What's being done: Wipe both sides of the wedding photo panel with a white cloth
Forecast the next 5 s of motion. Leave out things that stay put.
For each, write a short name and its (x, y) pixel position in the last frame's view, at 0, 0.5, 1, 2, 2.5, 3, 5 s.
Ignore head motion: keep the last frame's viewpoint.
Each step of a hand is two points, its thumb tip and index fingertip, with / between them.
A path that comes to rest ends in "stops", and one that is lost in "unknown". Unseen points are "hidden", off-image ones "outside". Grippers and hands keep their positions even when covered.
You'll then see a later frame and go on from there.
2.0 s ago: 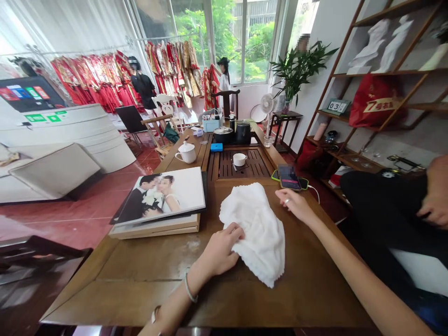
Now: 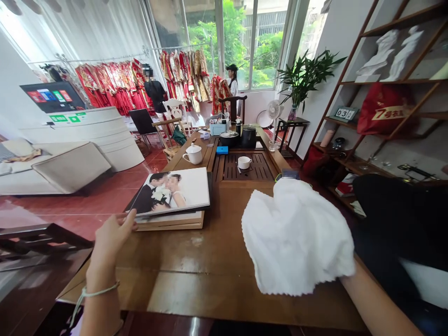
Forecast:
white cloth: hidden (278, 241) (277, 242) hidden hidden (344, 255) (259, 234)
white wedding photo panel with couple close-up: (171, 191) (174, 191) (173, 192) (257, 217) (272, 238) (259, 232) (258, 229)

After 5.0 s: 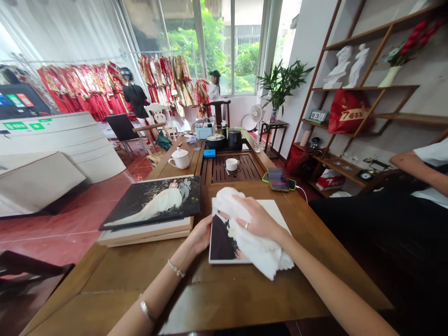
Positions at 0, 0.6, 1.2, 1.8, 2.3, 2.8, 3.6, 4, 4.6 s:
white cloth: (251, 233) (262, 239) (243, 241) (276, 213) (254, 221) (236, 237) (235, 231) (261, 217) (233, 231)
left hand: (219, 216)/(225, 215) (214, 216)/(223, 214) (214, 216)/(220, 209) (213, 214)/(219, 209) (213, 215)/(219, 209) (215, 215)/(222, 208) (213, 217)/(215, 215) (223, 261)/(216, 214) (209, 228)/(213, 212)
right hand: (239, 219)/(232, 197) (250, 218)/(243, 199) (237, 234)/(232, 228) (280, 199)/(288, 176) (241, 223)/(239, 204) (237, 256)/(233, 246) (223, 230)/(219, 216) (250, 209)/(249, 199) (225, 238)/(220, 219)

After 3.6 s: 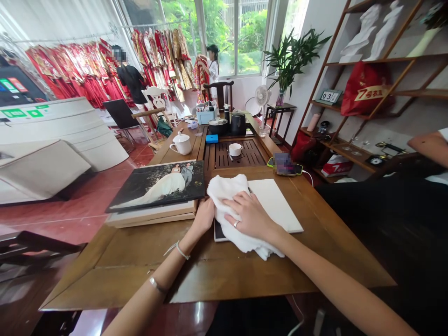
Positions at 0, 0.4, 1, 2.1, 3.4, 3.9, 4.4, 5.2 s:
white cloth: (239, 215) (266, 202) (237, 214) (283, 211) (245, 210) (281, 200) (233, 217) (272, 201)
left hand: (216, 202)/(218, 199) (227, 243)/(220, 198) (213, 212)/(216, 197) (204, 199)/(216, 197) (201, 195)/(218, 195) (200, 195)/(215, 196) (202, 195)/(220, 195) (204, 196)/(216, 195)
right hand: (227, 214)/(223, 201) (254, 194)/(253, 184) (229, 221)/(224, 203) (274, 210)/(267, 197) (242, 224)/(232, 201) (271, 195)/(268, 187) (240, 245)/(228, 228) (261, 196)/(255, 192)

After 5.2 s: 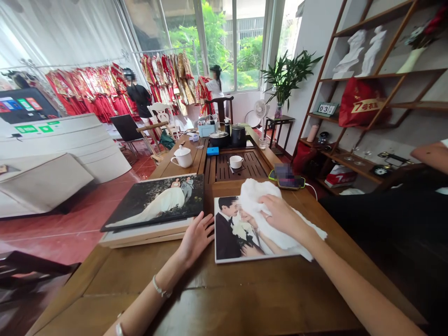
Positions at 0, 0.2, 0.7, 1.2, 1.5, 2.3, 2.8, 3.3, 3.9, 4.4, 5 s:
white cloth: (276, 217) (247, 217) (264, 208) (247, 222) (250, 226) (245, 235) (284, 214) (245, 242) (278, 212) (303, 260) (273, 233)
right hand: (264, 211)/(257, 206) (246, 231)/(230, 217) (254, 212)/(250, 203) (252, 248)/(229, 226) (248, 232)/(237, 209) (246, 256)/(236, 243) (270, 204)/(269, 201) (248, 278)/(230, 258) (266, 204)/(263, 200) (294, 262)/(291, 244) (262, 202)/(264, 191)

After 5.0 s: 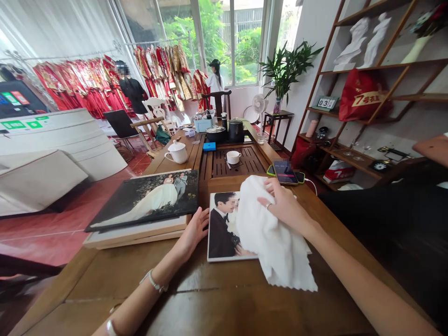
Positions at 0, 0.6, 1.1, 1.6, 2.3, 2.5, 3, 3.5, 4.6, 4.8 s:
white cloth: (272, 231) (242, 244) (258, 222) (244, 241) (293, 239) (304, 246) (279, 269) (274, 239) (274, 230) (269, 230)
right hand: (260, 199)/(261, 188) (235, 273)/(216, 237) (247, 209)/(244, 190) (226, 239)/(215, 212) (271, 219)/(269, 210) (279, 218)/(280, 212) (282, 267)/(257, 237) (268, 210)/(256, 196) (270, 208)/(260, 192) (260, 210)/(248, 193)

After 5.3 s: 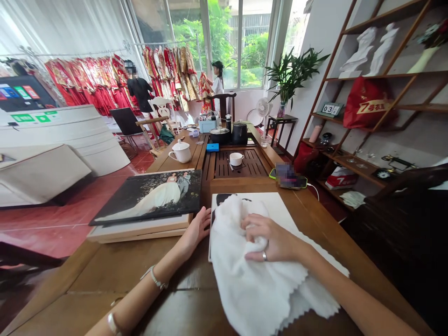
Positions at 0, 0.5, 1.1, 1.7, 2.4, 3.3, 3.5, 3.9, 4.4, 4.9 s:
white cloth: (260, 263) (289, 235) (259, 262) (284, 240) (283, 248) (287, 233) (267, 225) (246, 232) (258, 262) (253, 231)
left hand: (206, 206)/(217, 207) (206, 207)/(218, 208) (207, 207)/(216, 207) (206, 207)/(216, 208) (206, 208)/(218, 208) (205, 207)/(216, 207) (203, 206)/(216, 207) (201, 204)/(221, 204) (201, 207)/(217, 208) (211, 219)/(221, 207)
right hand: (247, 258)/(254, 248) (272, 208)/(269, 197) (244, 270)/(229, 250) (262, 217)/(258, 203) (260, 225)/(253, 215) (266, 208)/(259, 196) (246, 207)/(237, 193) (225, 220)/(214, 214) (244, 252)/(229, 253) (235, 216)/(225, 210)

